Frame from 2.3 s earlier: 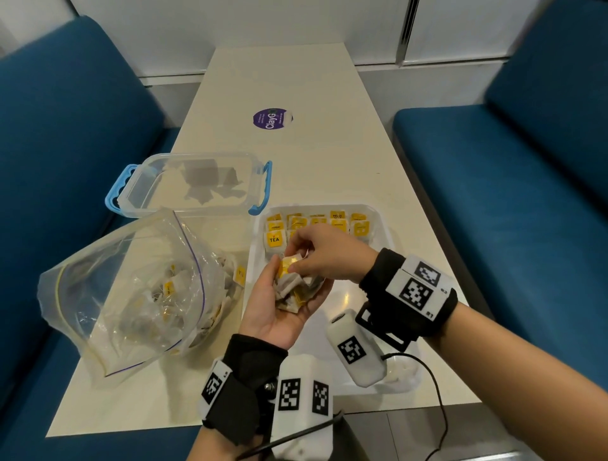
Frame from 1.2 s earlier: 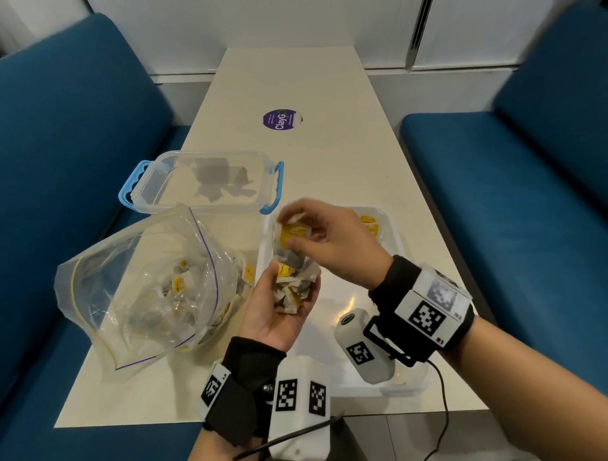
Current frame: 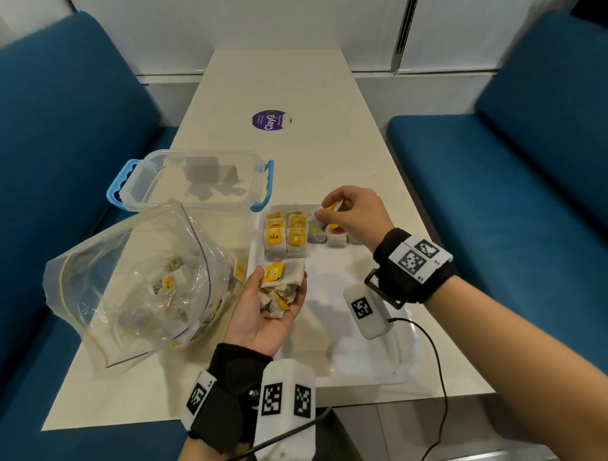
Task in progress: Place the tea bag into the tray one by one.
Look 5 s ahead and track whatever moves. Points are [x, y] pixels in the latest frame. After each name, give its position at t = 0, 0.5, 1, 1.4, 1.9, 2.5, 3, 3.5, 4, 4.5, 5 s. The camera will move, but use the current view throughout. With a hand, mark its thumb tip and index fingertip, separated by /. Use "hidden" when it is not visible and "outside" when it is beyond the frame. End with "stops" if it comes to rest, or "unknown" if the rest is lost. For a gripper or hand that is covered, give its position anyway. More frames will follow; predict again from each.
handful of tea bags: [278, 293] [279, 295] [279, 297] [280, 297] [282, 297] [279, 293] [288, 298] [303, 292] [299, 285] [292, 291] [288, 295]
tea bag with yellow tag: [330, 212] [321, 231] [318, 238] stops
tea bag with yellow tag: [282, 273] [283, 274] [282, 277] [284, 276] [286, 277] [284, 270] [290, 273] [309, 263] [332, 262] [334, 226] [345, 214]
left hand: [266, 261]/[287, 257] [269, 262]/[289, 258] [269, 264]/[289, 259] [269, 263]/[289, 258] [270, 263]/[292, 257] [266, 259]/[292, 256] [273, 256]/[301, 251] [293, 250]/[317, 246] [286, 251]/[310, 247] [279, 260]/[300, 256] [276, 265]/[296, 262]
right hand: [316, 211]/[322, 208] [322, 233]/[321, 223] [330, 241]/[324, 236] [326, 246]/[330, 240] [323, 251]/[328, 245] [291, 223]/[296, 224] [279, 275]/[280, 258] [303, 257]/[297, 247] [314, 247]/[314, 245] [331, 212]/[330, 215] [346, 209]/[347, 202]

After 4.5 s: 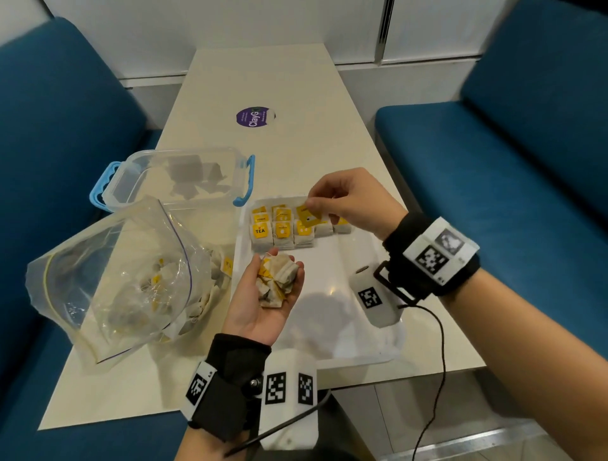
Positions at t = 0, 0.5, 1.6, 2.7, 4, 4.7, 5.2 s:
handful of tea bags: [275, 280] [272, 284] [273, 288] [281, 287] [293, 282] [285, 275] [281, 271]
tea bag with yellow tag: [312, 215] [324, 203] [326, 222] [323, 229] hidden hidden hidden
left hand: [261, 251]/[282, 246] [258, 256]/[278, 252] [259, 259]/[278, 255] [267, 260]/[287, 255] [281, 247]/[310, 243] [265, 238]/[302, 238] [276, 241]/[294, 235]
right hand: [307, 201]/[307, 204] [324, 197]/[325, 190] [333, 224]/[328, 220] [330, 232]/[329, 237] [293, 264]/[287, 248] [297, 245]/[283, 244] [290, 250]/[290, 252]

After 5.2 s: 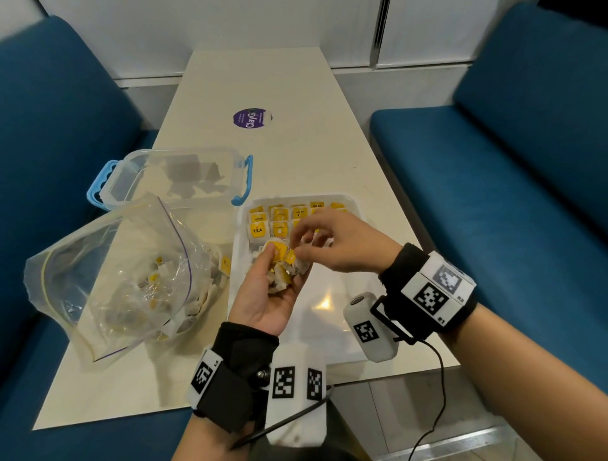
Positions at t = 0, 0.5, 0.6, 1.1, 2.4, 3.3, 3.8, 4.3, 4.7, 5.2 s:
handful of tea bags: [279, 269] [274, 269] [274, 269] [270, 268] [266, 266] [281, 265] [266, 265] [266, 267] [269, 272] [270, 271]
tea bag with yellow tag: [295, 259] [292, 256] [295, 254] [293, 257] [319, 237] [303, 222] [316, 214] [334, 210] [346, 228] [343, 228]
tea bag with yellow tag: hidden hidden hidden hidden [278, 249] [301, 256] [282, 254] [280, 257] [283, 262] [284, 262]
left hand: [275, 239]/[293, 234] [266, 240]/[287, 235] [267, 240]/[287, 234] [262, 242]/[282, 237] [289, 254]/[285, 237] [306, 261]/[304, 249] [287, 256]/[288, 248] [285, 258]/[285, 247] [289, 263]/[289, 254] [289, 264]/[290, 254]
right hand: [289, 248]/[289, 249] [290, 250]/[292, 246] [294, 245]/[301, 250] [304, 250]/[298, 250] [311, 235]/[302, 229] [292, 207]/[289, 211] [309, 209]/[305, 206] [332, 198]/[334, 196] [346, 222]/[344, 217] [343, 222]/[341, 215]

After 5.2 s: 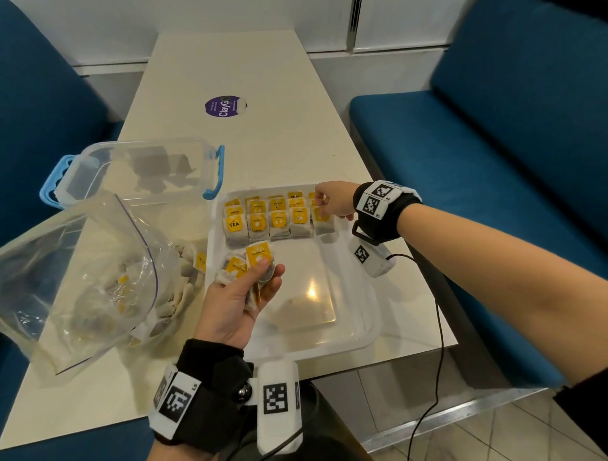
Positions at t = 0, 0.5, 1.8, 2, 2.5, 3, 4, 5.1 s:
handful of tea bags: [245, 267] [246, 268] [246, 277] [241, 282] [226, 287] [218, 291] [209, 300] [209, 301]
tea bag with yellow tag: [260, 257] [261, 257] [252, 254] [252, 259] [243, 254] [230, 220] [243, 236] [239, 242]
left hand: [265, 258]/[266, 248] [266, 260]/[266, 250] [252, 250]/[261, 241] [240, 251]/[258, 241] [229, 253]/[248, 244] [215, 260]/[235, 255] [207, 270]/[227, 265] [207, 271]/[227, 266]
right hand: [321, 212]/[320, 205] [318, 213]/[313, 211] [240, 250]/[244, 239] [248, 253]/[244, 239] [235, 237]/[236, 234] [224, 204]/[226, 203] [240, 225]/[240, 226] [239, 228]/[240, 213]

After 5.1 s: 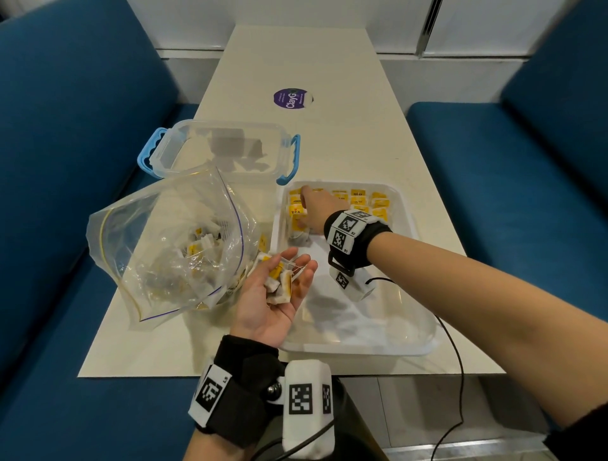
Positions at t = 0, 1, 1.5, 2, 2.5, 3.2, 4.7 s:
handful of tea bags: [278, 280] [282, 276] [292, 262] [310, 264] [309, 266] [301, 262] [298, 272]
tea bag with yellow tag: hidden hidden [289, 251] [320, 251] [323, 245] [327, 224] [337, 209]
left hand: [280, 251]/[299, 250] [282, 248]/[302, 245] [276, 228]/[303, 221] [297, 226]/[328, 232] [298, 233]/[325, 232] [296, 232]/[317, 233] [296, 244]/[308, 243]
right hand: [302, 217]/[304, 202] [303, 225]/[310, 221] [288, 246]/[280, 232] [307, 234]/[303, 232] [314, 243]/[314, 232] [316, 202]/[320, 206] [333, 192]/[333, 195]

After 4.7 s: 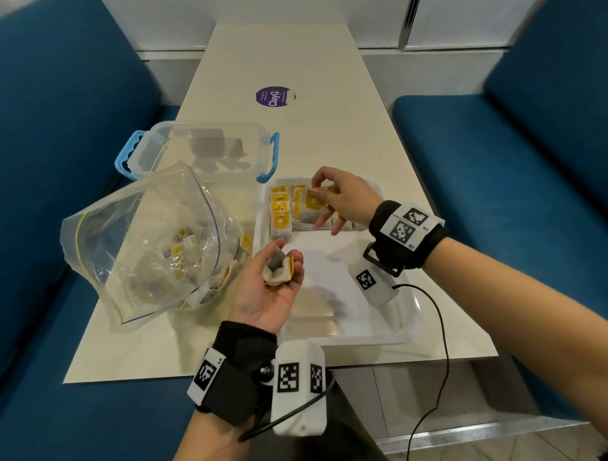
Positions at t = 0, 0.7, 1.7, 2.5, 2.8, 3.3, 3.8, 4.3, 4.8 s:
handful of tea bags: [278, 268] [280, 269] [280, 266] [292, 259] [291, 261] [292, 259] [290, 262] stops
tea bag with yellow tag: [313, 204] [305, 225] stops
tea bag with yellow tag: hidden hidden hidden [304, 258] [303, 262] [302, 253] [303, 245] [315, 220] [326, 201]
left hand: [276, 240]/[287, 239] [279, 241]/[288, 241] [276, 240]/[293, 236] [284, 238]/[314, 229] [285, 238]/[314, 232] [288, 237]/[312, 231] [290, 238]/[316, 232] [288, 240]/[310, 235] [285, 245]/[305, 239]
right hand: [312, 188]/[313, 191] [313, 226]/[312, 221] [303, 200]/[314, 202] [303, 261]/[298, 246] [303, 250]/[298, 245] [297, 269]/[299, 246] [310, 229]/[298, 226] [311, 217]/[310, 203] [326, 199]/[321, 195]

